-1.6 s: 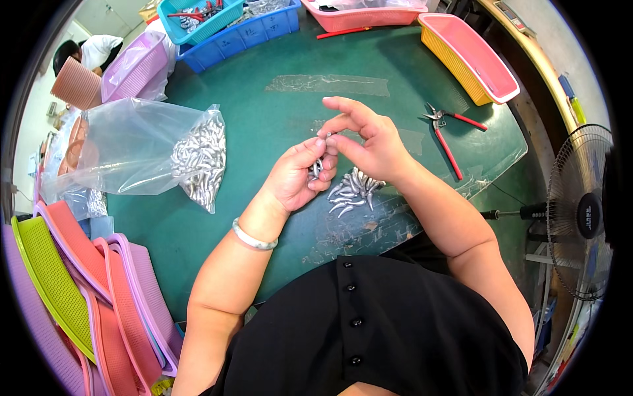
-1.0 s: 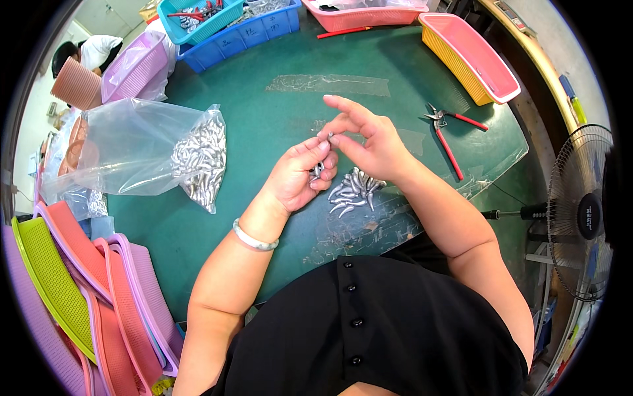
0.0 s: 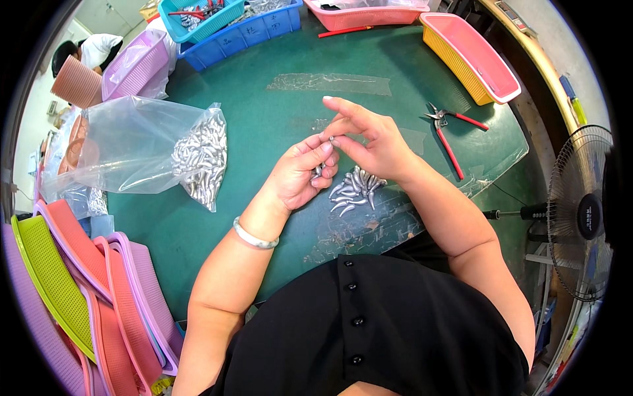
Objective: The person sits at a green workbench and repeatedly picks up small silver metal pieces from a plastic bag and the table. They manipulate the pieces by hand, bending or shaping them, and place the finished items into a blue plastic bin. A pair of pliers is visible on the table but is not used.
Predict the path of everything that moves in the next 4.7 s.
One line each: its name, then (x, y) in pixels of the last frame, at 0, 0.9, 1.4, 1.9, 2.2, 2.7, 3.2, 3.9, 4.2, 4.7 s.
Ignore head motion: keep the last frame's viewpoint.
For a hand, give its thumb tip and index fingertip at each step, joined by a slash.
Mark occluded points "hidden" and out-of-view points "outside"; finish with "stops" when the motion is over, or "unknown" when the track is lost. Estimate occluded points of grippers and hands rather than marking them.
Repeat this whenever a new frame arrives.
handful of silver metal pieces: (318, 170) (317, 170) (318, 171) (312, 159) (308, 152) (307, 152) (306, 160) (305, 156) (312, 159) (311, 161)
small curved silver piece: (331, 140) (332, 138) (333, 138) (333, 142) (334, 145) (334, 146) (319, 135) hidden hidden hidden
small curved silver piece: hidden hidden hidden hidden hidden hidden hidden (349, 153) (346, 147) (326, 141)
left hand: (328, 144)/(335, 142) (328, 142)/(336, 141) (328, 144)/(335, 141) (334, 149)/(336, 143) (336, 154)/(336, 145) (335, 150)/(333, 144) (311, 131)/(326, 142) (306, 133)/(313, 134) (319, 137)/(325, 139) (320, 136)/(329, 147)
right hand: (338, 140)/(327, 99) (339, 140)/(329, 97) (340, 140)/(327, 98) (342, 141)/(323, 105) (342, 145)/(321, 107) (342, 145)/(322, 104) (345, 145)/(332, 114) (355, 156)/(334, 140) (349, 143)/(332, 121) (344, 148)/(329, 123)

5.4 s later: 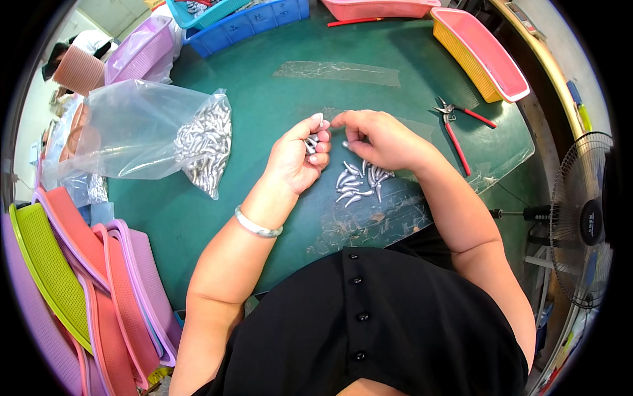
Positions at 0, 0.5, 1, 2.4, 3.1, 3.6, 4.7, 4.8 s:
handful of silver metal pieces: (311, 144) (308, 143) (311, 133) (323, 157) (325, 156) (320, 138) (319, 144) (319, 144)
small curved silver piece: (346, 145) (344, 137) (343, 131) (340, 132) (342, 129) (343, 125) stops
left hand: (315, 115)/(322, 125) (313, 116)/(321, 123) (332, 126)/(330, 123) (335, 132)/(341, 132) (334, 130)/(342, 135) (342, 134)/(340, 128) (336, 129)/(338, 125) (335, 129)/(338, 124)
right hand: (356, 143)/(337, 125) (351, 139)/(339, 121) (351, 131)/(338, 113) (349, 134)/(336, 98) (347, 133)/(338, 98) (351, 123)/(341, 93) stops

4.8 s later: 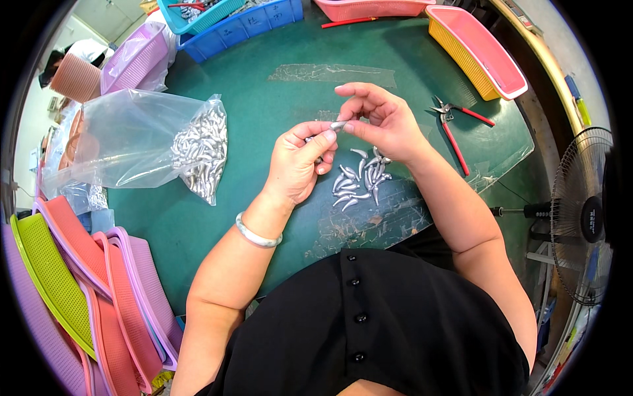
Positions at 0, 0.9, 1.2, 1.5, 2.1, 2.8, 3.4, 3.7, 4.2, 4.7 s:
handful of silver metal pieces: (315, 148) (308, 147) (320, 146) (319, 145) (317, 156) (313, 148) (308, 140) (301, 145) (307, 146) (311, 150)
small curved silver piece: (360, 152) (356, 151) (341, 141) (338, 141) hidden hidden hidden hidden hidden hidden
small curved silver piece: hidden hidden hidden hidden (368, 154) (341, 135) (334, 132) (311, 123) hidden hidden
small curved silver piece: hidden hidden hidden hidden hidden hidden hidden hidden (353, 162) (324, 130)
left hand: (330, 133)/(333, 128) (310, 125)/(315, 121) (334, 144)/(335, 132) (339, 143)/(339, 136) (326, 135)/(330, 129) (342, 141)/(338, 137) (330, 134)/(331, 134) (303, 119)/(308, 123) (306, 119)/(311, 124) (310, 121)/(315, 126)
right hand: (347, 127)/(338, 92) (361, 149)/(337, 127) (351, 142)/(332, 109) (348, 135)/(331, 109) (374, 156)/(343, 143) (344, 145)/(331, 112) (354, 164)/(339, 142) (355, 163)/(334, 141) (362, 165)/(336, 148) (336, 139)/(327, 115)

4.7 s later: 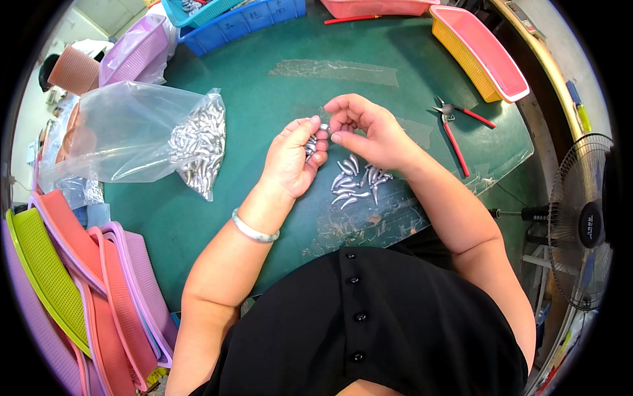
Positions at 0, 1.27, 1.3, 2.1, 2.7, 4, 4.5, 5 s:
handful of silver metal pieces: (311, 147) (325, 159) (324, 159) (325, 159) (328, 158) hidden hidden hidden
pile of silver metal pieces: (358, 182) (358, 182) (358, 182) (358, 182) (358, 182) (362, 182) (367, 177) (367, 168)
small curved silver piece: (324, 127) (337, 119) (337, 119) (337, 120) (340, 112) hidden hidden hidden
left hand: (311, 118)/(315, 123) (329, 125)/(338, 133) (330, 125)/(338, 133) (332, 128)/(333, 132) (332, 127)/(343, 137) (141, 50)/(155, 44) (122, 103)/(125, 100) (96, 50)/(97, 51)
right hand: (336, 136)/(328, 111) (343, 123)/(335, 91) (344, 123)/(335, 91) (343, 124)/(333, 87) (344, 111)/(338, 93) (355, 205)/(336, 168) (349, 192)/(337, 178) (352, 174)/(328, 164)

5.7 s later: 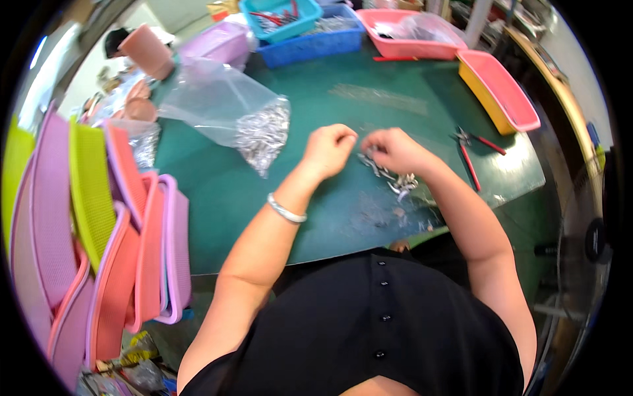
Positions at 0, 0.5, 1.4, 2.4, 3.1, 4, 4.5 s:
small curved silver piece: hidden (364, 142) (361, 146) (350, 136) (334, 134) hidden hidden
small curved silver piece: hidden hidden hidden hidden (364, 159) (364, 145) (363, 150)
left hand: (352, 138)/(353, 137) (357, 151)/(356, 148) (362, 148)/(359, 145) (341, 133)/(344, 130) (328, 131)/(333, 126) (359, 144)/(358, 139) (364, 151)/(359, 146)
right hand: (375, 156)/(366, 150) (368, 145)/(359, 138) (365, 152)/(356, 139) (376, 156)/(363, 144) (371, 153)/(360, 140) (369, 146)/(366, 113) (369, 150)/(362, 118)

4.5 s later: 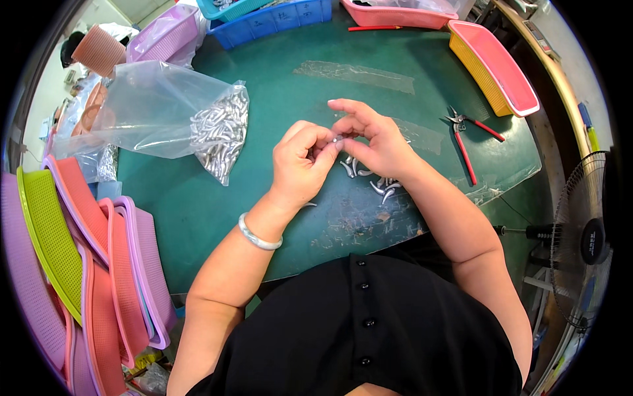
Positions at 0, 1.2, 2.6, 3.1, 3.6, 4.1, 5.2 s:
small curved silver piece: (337, 140) (333, 47) hidden hidden hidden hidden hidden
small curved silver piece: (311, 204) (311, 204) (311, 204) (311, 204) (311, 204) (318, 155) (326, 130)
left hand: (337, 145)/(331, 140) (310, 126)/(314, 124) (323, 127)/(326, 127) (310, 119)/(317, 118) (313, 124)/(318, 123) (323, 142)/(321, 148) (322, 130)/(327, 125)
right hand: (343, 143)/(332, 105) (351, 49)/(344, 38) outside (325, 181)/(304, 160) (319, 200)/(302, 186) (336, 148)/(316, 127) (327, 139)/(319, 108)

